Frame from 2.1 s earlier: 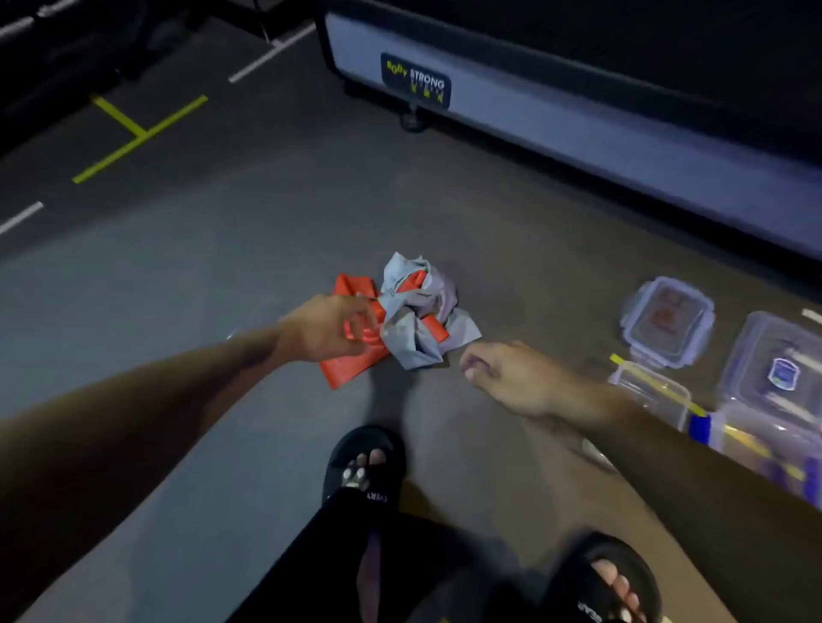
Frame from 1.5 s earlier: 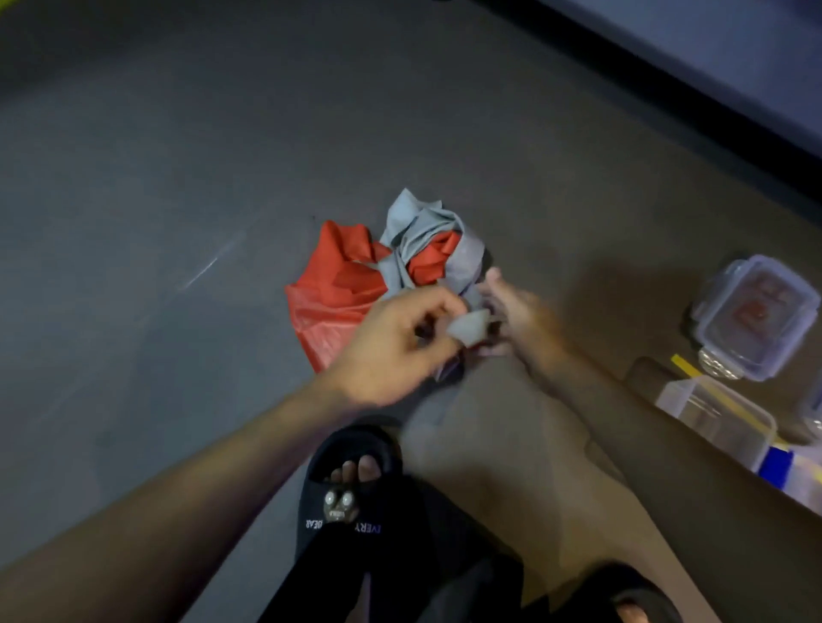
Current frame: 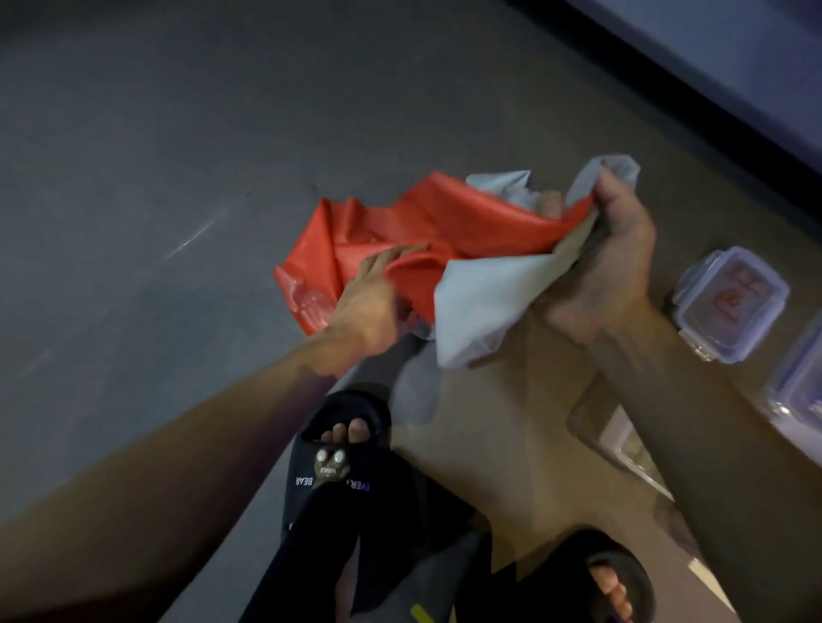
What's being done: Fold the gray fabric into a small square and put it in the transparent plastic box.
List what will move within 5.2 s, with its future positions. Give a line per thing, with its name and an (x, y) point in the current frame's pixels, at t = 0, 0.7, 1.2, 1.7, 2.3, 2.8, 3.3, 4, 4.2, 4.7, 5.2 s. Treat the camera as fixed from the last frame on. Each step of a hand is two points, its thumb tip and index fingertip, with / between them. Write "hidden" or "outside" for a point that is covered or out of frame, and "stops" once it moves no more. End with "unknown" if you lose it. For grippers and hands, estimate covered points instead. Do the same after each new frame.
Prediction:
gray fabric strip: (520, 263) (507, 288) (488, 283) (492, 296) (512, 328) (477, 310) (552, 268) (453, 263) (445, 267) (469, 336) (548, 244)
red fabric strip: (398, 244) (378, 268) (363, 276) (371, 296) (344, 274) (339, 277) (335, 280) (319, 263) (281, 256) (273, 253) (270, 299)
left hand: (415, 323)/(412, 266) (383, 293)/(368, 234) (403, 333)/(375, 292) (401, 278)/(394, 240) (337, 197)/(327, 197) unknown
right hand: (581, 173)/(569, 203) (523, 304)/(547, 320) (527, 278)/(542, 258) (506, 320)/(504, 301) (529, 327)/(557, 318) (515, 352)/(518, 318) (629, 287)/(643, 264) (480, 319)/(477, 258) (491, 314)/(488, 276) (511, 341)/(498, 346) (587, 231)/(570, 236)

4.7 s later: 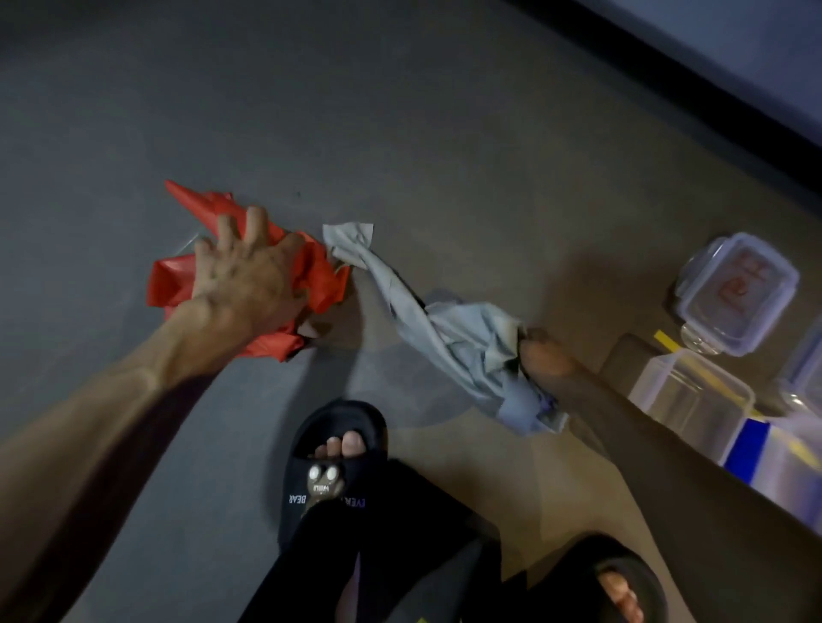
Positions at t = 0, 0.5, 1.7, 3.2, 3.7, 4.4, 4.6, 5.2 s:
gray fabric strip: (462, 340) (535, 243) hidden hidden hidden hidden hidden hidden
left hand: (309, 295)/(303, 242) (425, 356)/(411, 364) unknown
right hand: (507, 344)/(494, 349) (578, 227)/(559, 234) unknown

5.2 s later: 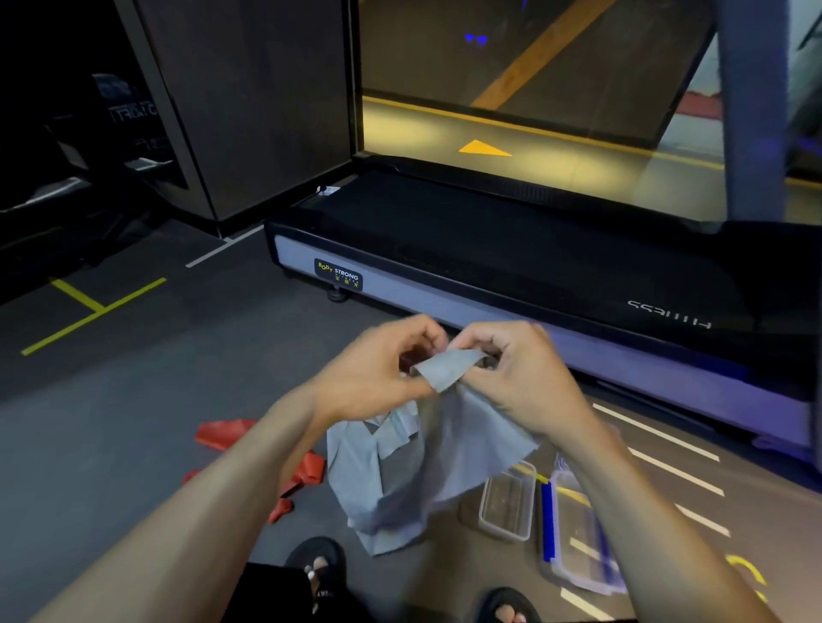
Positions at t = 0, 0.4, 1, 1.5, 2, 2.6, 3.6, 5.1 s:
gray fabric strip: (417, 443) (407, 425) (392, 434) (387, 439) (400, 449) (399, 452) (415, 443) (413, 439)
left hand: (448, 385)/(444, 362) (413, 332)/(415, 333) (412, 310)/(394, 335) (412, 326)/(409, 328) (421, 332)/(426, 340) (429, 332)/(437, 337) (449, 339)/(460, 333) (441, 321)/(449, 323)
right hand: (454, 369)/(447, 366) (468, 358)/(483, 368) (466, 370)/(445, 388) (466, 403)/(428, 386) (463, 365)/(478, 380) (454, 347)/(456, 359) (464, 328)/(475, 344) (470, 331)/(478, 332)

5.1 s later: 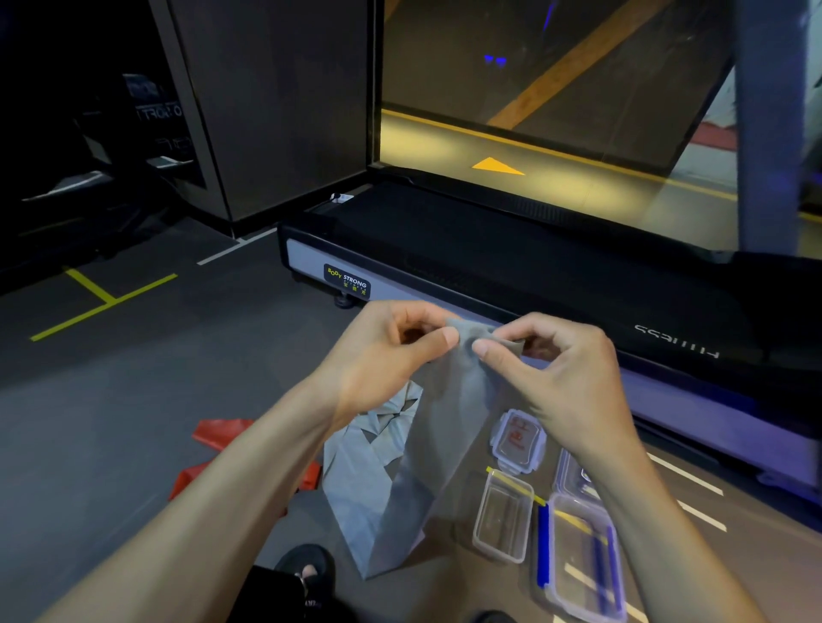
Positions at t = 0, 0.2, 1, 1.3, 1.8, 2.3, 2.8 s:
gray fabric strip: (415, 450) (420, 450) (419, 447) (419, 438) (414, 428) (424, 444) (419, 469)
left hand: (450, 333)/(457, 336) (459, 337)/(459, 329) (450, 330)/(468, 333) (449, 320)/(465, 327) (436, 312)/(451, 320) (486, 343)/(495, 360) (500, 389)/(482, 397)
right hand: (478, 344)/(486, 346) (486, 333)/(495, 339) (484, 332)/(496, 344) (490, 331)/(501, 338) (508, 332)/(513, 320) (516, 325)/(491, 306) (505, 373)/(486, 366)

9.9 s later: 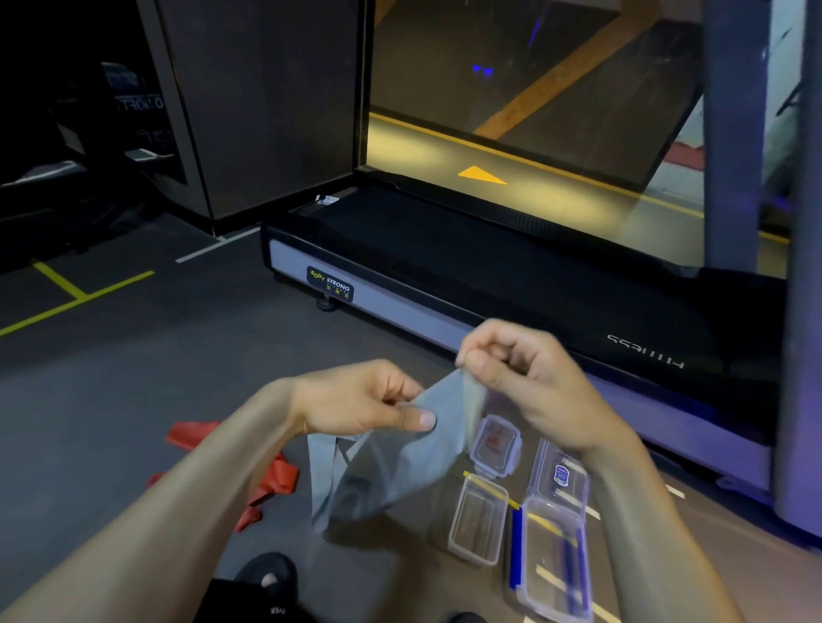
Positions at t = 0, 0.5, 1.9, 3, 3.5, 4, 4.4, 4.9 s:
gray fabric strip: (405, 450) (450, 411) (398, 386) (378, 441) (374, 444) (449, 395) (451, 397) (392, 399)
left hand: (438, 423)/(433, 441) (439, 414)/(416, 422) (364, 339)/(389, 347) (396, 398)/(409, 409) (404, 399)/(414, 411) (427, 400)/(406, 413) (414, 388)/(414, 414) (381, 319)/(408, 342)
right hand: (458, 357)/(458, 368) (538, 335)/(532, 345) (506, 343)/(498, 357) (419, 366)/(410, 373) (422, 364)/(421, 372) (539, 301)/(530, 316) (548, 314)/(540, 328) (465, 334)/(457, 341)

